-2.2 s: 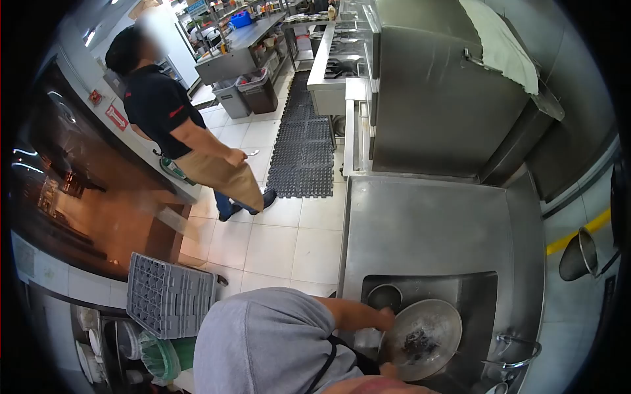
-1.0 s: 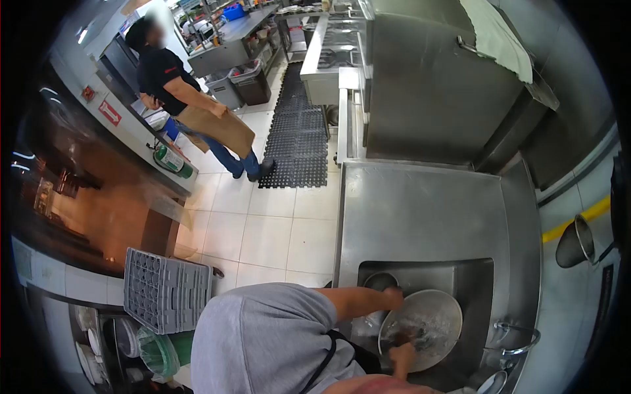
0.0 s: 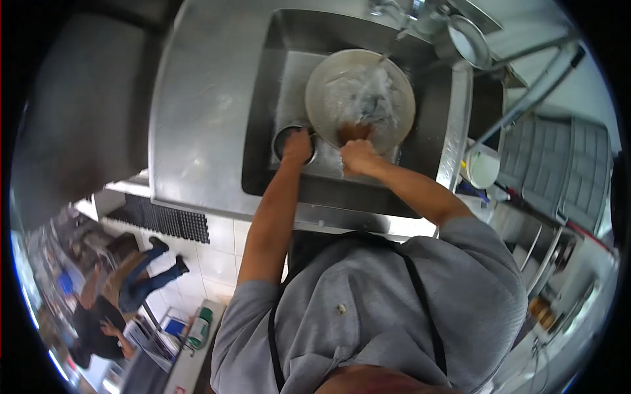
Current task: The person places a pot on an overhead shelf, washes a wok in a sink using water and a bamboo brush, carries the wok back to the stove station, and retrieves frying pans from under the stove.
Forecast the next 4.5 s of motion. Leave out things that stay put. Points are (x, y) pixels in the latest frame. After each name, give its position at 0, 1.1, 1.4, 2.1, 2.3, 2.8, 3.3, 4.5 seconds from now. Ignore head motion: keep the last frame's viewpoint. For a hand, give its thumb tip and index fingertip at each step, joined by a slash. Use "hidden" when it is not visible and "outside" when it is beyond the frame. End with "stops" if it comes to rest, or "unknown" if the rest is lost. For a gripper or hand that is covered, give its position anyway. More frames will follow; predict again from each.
round metal wok with black handle: (360, 101) (364, 109) (364, 109) (361, 101) (362, 103) (362, 105) (339, 135) (345, 104)
bamboo wok brush: (355, 136) (369, 81) (366, 87) (361, 102) (363, 145) (339, 136) (376, 163) (387, 157)
left hand: (306, 141)/(305, 132) (387, 43)/(385, 43) (393, 44)/(392, 46) (315, 147)/(316, 140) (318, 141)/(318, 138) (318, 150)/(319, 147) (336, 115)/(331, 108) (292, 142)/(286, 138)
right hand: (357, 162)/(359, 155) (366, 71)/(368, 65) (370, 46)/(378, 37) (376, 132)/(383, 121) (373, 169)/(374, 159) (344, 156)/(348, 146) (405, 194)/(401, 167) (408, 183)/(411, 156)

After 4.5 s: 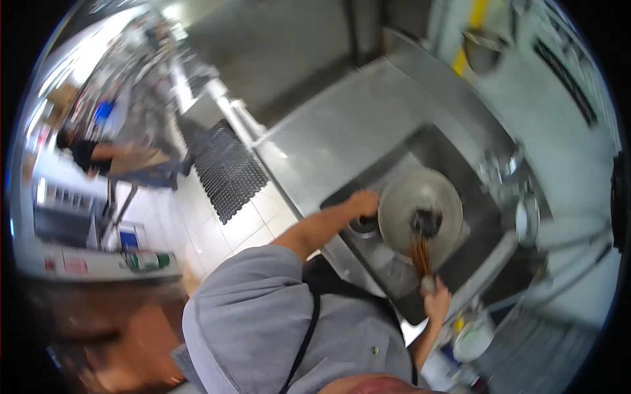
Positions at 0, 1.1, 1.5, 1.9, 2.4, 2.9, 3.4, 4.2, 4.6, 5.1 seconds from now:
bamboo wok brush: (423, 264) (431, 252) (425, 224) (424, 221) (424, 218) (424, 216) (423, 213) (422, 218) (420, 224) (428, 208)
left hand: (373, 208)/(371, 203) (407, 218)/(398, 209) (370, 235)/(366, 229) (364, 232)/(365, 229) (366, 236)/(367, 233) (368, 235)/(368, 233) (368, 231)/(371, 228) (277, 44)/(227, 30) (384, 229)/(384, 217) (375, 238)/(375, 231)
right hand: (424, 291)/(438, 275) (441, 267)/(449, 261) (418, 240)/(425, 231) (417, 236)/(423, 224) (417, 231)/(422, 225) (419, 226)/(425, 218) (418, 218)/(423, 215) (426, 215)/(432, 211) (406, 237)/(413, 235) (414, 222)/(419, 220)

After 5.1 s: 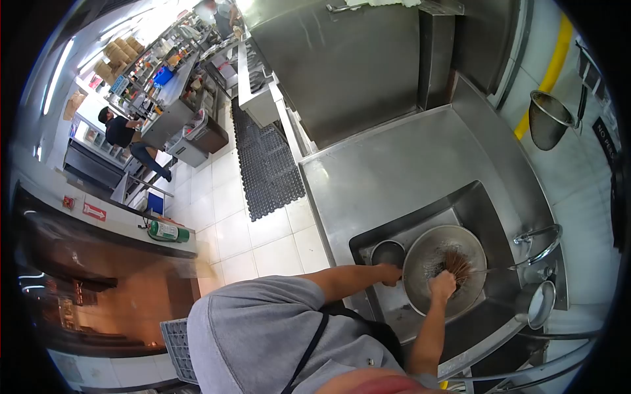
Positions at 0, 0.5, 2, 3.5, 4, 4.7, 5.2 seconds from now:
left hand: (393, 285)/(395, 277) (390, 285)/(389, 279) (395, 276)/(393, 267) (441, 258)/(436, 248) (390, 281)/(397, 266) stops
right hand: (435, 279)/(441, 278) (452, 272)/(457, 270) (475, 260)/(480, 260) (462, 270)/(468, 268) (451, 272)/(455, 271) (451, 269)/(454, 269) (452, 266)/(454, 266)

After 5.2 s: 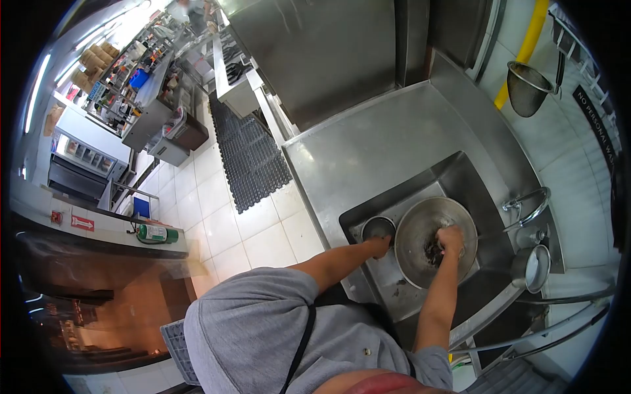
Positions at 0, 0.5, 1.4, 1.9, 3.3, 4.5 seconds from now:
bamboo wok brush: (442, 240) (441, 241) (438, 249) (420, 271) (436, 242) (435, 243)
right hand: (443, 235)/(445, 236) (443, 233)/(445, 233) (439, 255)/(442, 249) (405, 286)/(410, 285) (438, 235)/(444, 236) (431, 244)/(439, 242)

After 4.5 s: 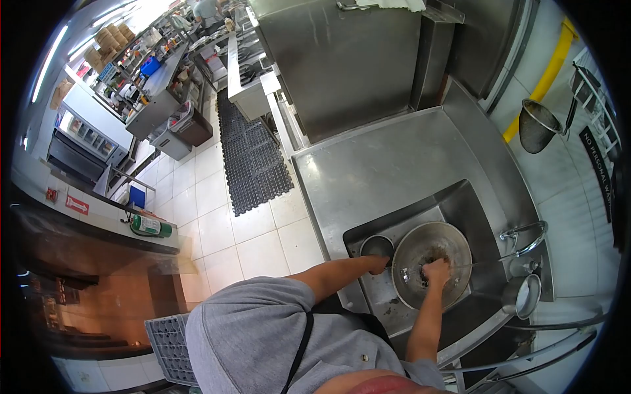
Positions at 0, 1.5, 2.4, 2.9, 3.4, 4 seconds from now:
round metal wok with black handle: (432, 266) (438, 271) (438, 268) (434, 267) (432, 270) (436, 285)
bamboo wok brush: (433, 266) (455, 282) (449, 288) (424, 297) (408, 296) (413, 302)
left hand: (380, 271)/(386, 259) (388, 270)/(389, 260) (389, 261)/(391, 251) (390, 254)/(392, 248) (386, 260)/(393, 254) (406, 271)/(404, 264)
right hand: (429, 267)/(436, 265) (433, 271)/(440, 270) (443, 308)/(446, 304) (412, 317)/(423, 306) (397, 312)/(407, 305) (409, 335)/(421, 316)

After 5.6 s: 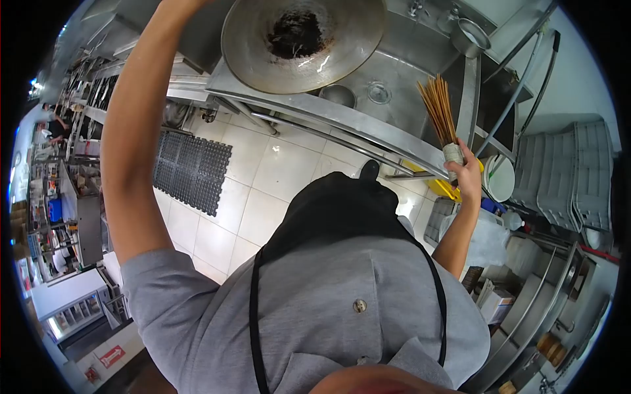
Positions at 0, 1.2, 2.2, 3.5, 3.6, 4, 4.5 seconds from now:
round metal wok with black handle: (302, 35) (209, 244) (287, 281) (137, 184) (129, 171) (144, 171) (73, 177)
left hand: outside (173, 274)/(164, 274) (265, 320)/(255, 324) (132, 194)/(129, 190) (125, 185)/(123, 182) (119, 202)/(116, 201) (131, 234)/(130, 235)

